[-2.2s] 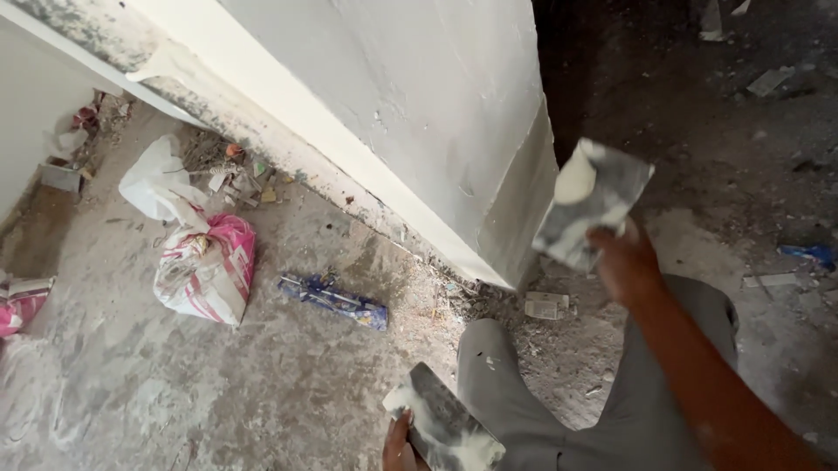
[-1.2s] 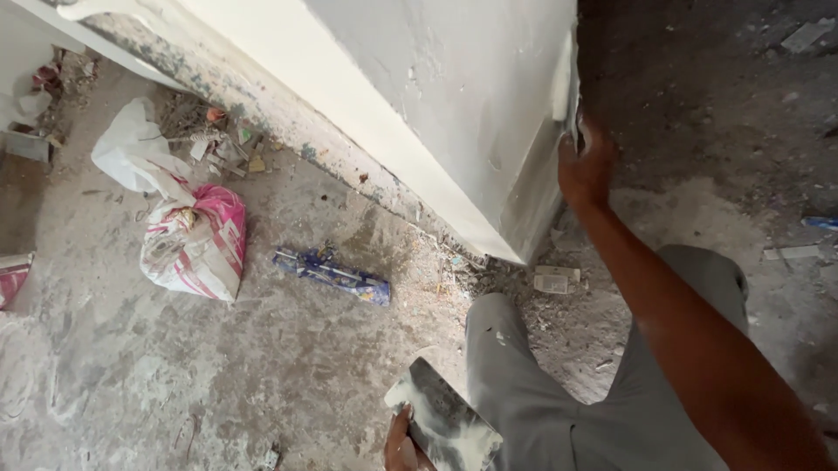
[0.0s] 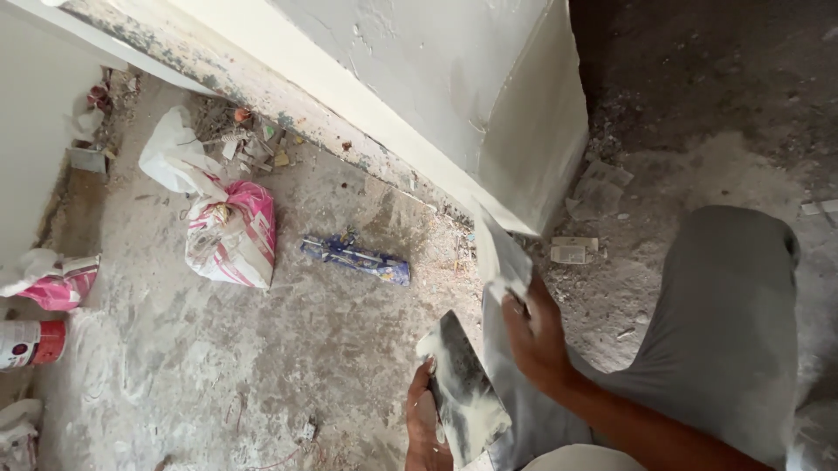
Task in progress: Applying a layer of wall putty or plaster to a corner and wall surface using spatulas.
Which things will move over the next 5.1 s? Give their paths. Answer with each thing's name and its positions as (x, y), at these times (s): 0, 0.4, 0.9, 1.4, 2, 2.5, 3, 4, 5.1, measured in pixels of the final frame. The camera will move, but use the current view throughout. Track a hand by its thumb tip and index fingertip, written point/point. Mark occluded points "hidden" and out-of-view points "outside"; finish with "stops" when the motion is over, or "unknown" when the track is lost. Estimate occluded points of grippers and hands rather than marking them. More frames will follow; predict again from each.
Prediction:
rectangular steel putty spatula: (501, 254) (498, 372) (631, 44) (567, 72) (506, 189) (512, 267) (581, 228) (523, 159) (511, 378)
putty-smeared steel spatula: (463, 389) (450, 347) (439, 387) (440, 402) (446, 391) (448, 390) (412, 368) (438, 388) (457, 356)
left hand: (429, 364)/(451, 357) (428, 344)/(454, 339) (418, 376)/(422, 363) (415, 386)/(430, 381) (422, 369)/(441, 364) (424, 362)/(446, 356) (393, 338)/(417, 334) (417, 366)/(434, 363) (436, 343)/(469, 334)
right hand: (508, 300)/(502, 267) (532, 378)/(504, 362) (622, 94)/(620, 72) (562, 116)/(572, 69) (508, 232)/(518, 188) (516, 329)/(511, 314) (594, 258)/(581, 231) (524, 195)/(537, 156) (536, 397)/(509, 390)

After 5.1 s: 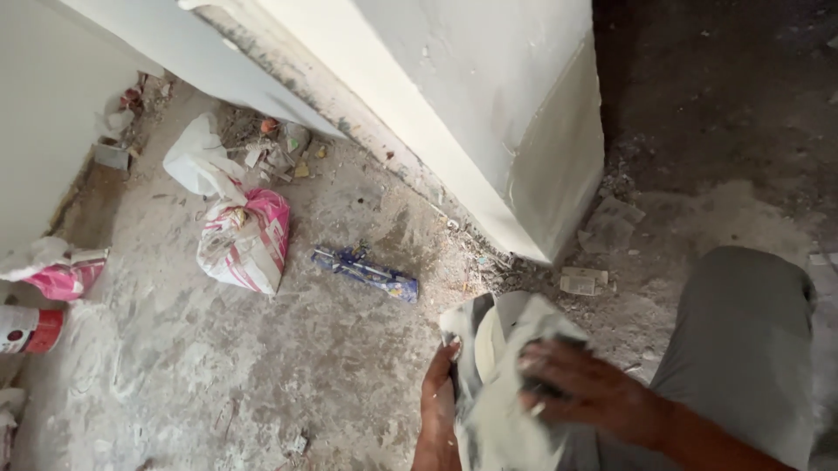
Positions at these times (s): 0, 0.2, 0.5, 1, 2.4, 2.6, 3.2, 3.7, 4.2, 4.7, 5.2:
rectangular steel putty spatula: (526, 379) (651, 348) (578, 359) (579, 270) (578, 126) (545, 167) (509, 222) (499, 368) (649, 58) (602, 50) (536, 154)
putty-smeared steel spatula: (471, 356) (477, 341) (473, 307) (508, 360) (484, 390) (487, 390) (483, 385) (468, 332) (447, 369) (453, 386) (465, 378)
left hand: (452, 341)/(485, 336) (425, 327)/(445, 309) (451, 312)/(460, 302) (478, 339)/(486, 339) (446, 372)/(456, 365) (451, 367)/(463, 361) (446, 363)/(457, 355) (453, 342)/(475, 338) (424, 352)/(432, 347) (428, 384)/(444, 380) (441, 354)/(463, 351)
right hand: (550, 401)/(524, 389) (630, 364)/(619, 359) (599, 381)/(601, 358) (590, 293)/(585, 268) (568, 171)/(578, 131) (540, 201)/(548, 163) (508, 278)/(514, 236) (533, 393)/(509, 373) (642, 112)/(645, 82) (593, 104)/(607, 54) (536, 198)/(545, 154)

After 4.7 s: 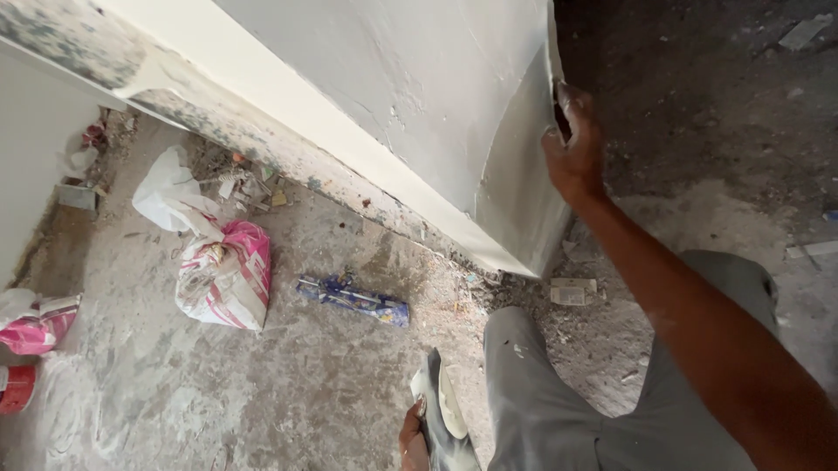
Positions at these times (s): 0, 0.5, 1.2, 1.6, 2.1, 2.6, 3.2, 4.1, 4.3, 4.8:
rectangular steel putty spatula: (555, 76) (502, 185) (507, 295) (470, 449) (636, 331) (535, 317) (590, 60) (526, 124) (498, 160) (450, 233)
putty-smeared steel spatula: (444, 417) (454, 413) (444, 413) (451, 370) (469, 339) (488, 355) (476, 411) (474, 421) stops
left hand: (418, 419)/(433, 412) (427, 391)/(449, 384) (416, 391)/(436, 385) (447, 392)/(488, 385) (430, 346)/(440, 336) (482, 358)/(492, 359) (435, 401)/(442, 381) (436, 403)/(447, 391) stops
right hand: (552, 128)/(561, 80) (507, 228)/(511, 185) (508, 348)/(499, 337) outside (620, 364)/(622, 350) (553, 336)/(548, 301) (585, 105)/(591, 72) (524, 168)/(529, 135) (501, 203)/(502, 166) (455, 282)/(459, 239)

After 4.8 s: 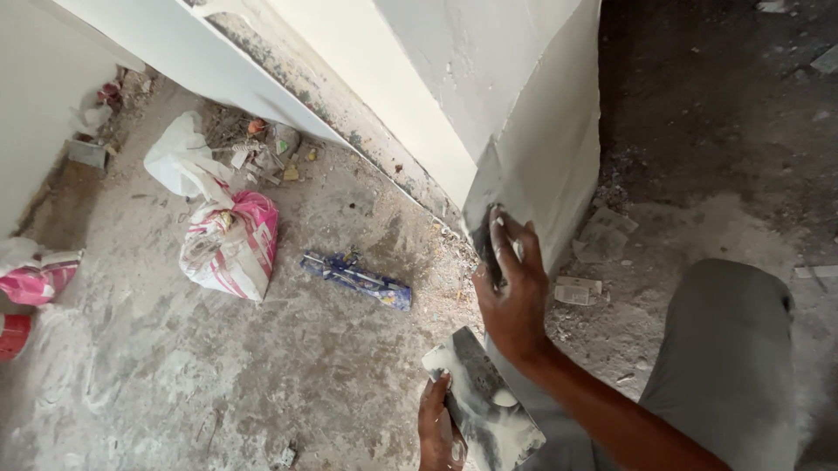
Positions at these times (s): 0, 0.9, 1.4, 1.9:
rectangular steel putty spatula: (486, 209) (547, 326) (630, 24) (566, 99)
putty-smeared steel spatula: (483, 399) (423, 370) (444, 391) (454, 401)
left hand: (443, 376)/(456, 366) (404, 346)/(417, 333) (420, 374)/(430, 365) (428, 387)/(439, 375)
right hand: (483, 259)/(497, 214) (572, 327)/(555, 317) (627, 75)/(640, 35) (564, 153)/(576, 104)

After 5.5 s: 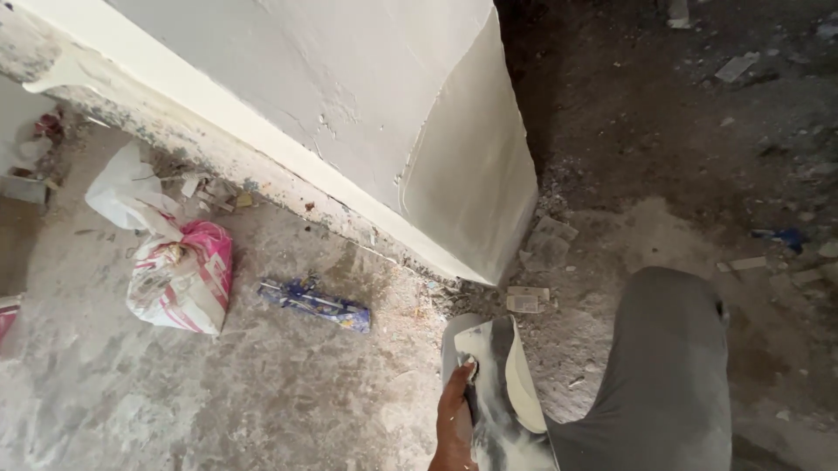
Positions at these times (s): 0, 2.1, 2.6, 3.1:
putty-smeared steel spatula: (507, 396) (446, 392) (473, 383) (461, 377)
left hand: (459, 370)/(474, 361) (404, 350)/(434, 343) (436, 339)/(460, 339) (419, 337)/(440, 335)

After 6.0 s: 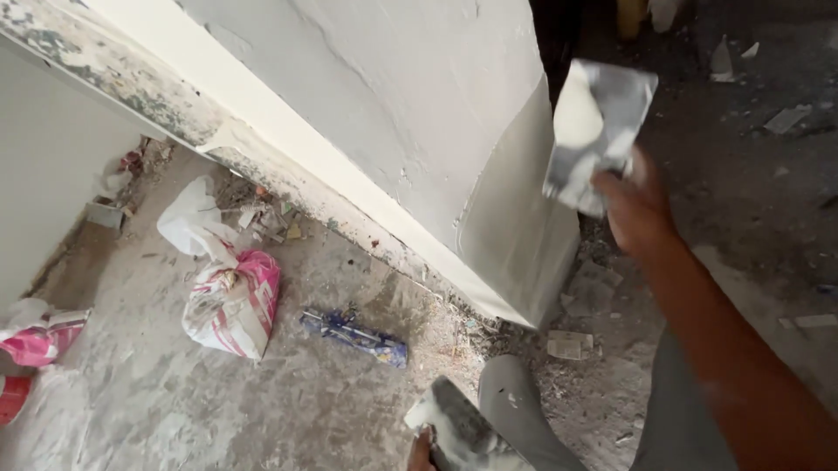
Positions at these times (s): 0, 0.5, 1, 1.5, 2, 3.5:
rectangular steel putty spatula: (600, 136) (560, 76) (519, 156) (460, 229) (536, 334) (558, 107)
right hand: (593, 178)/(601, 147) (564, 129)/(580, 89) (519, 205)/(525, 165) (470, 296)/(475, 243) (543, 392)/(534, 380) (556, 161)/(566, 117)

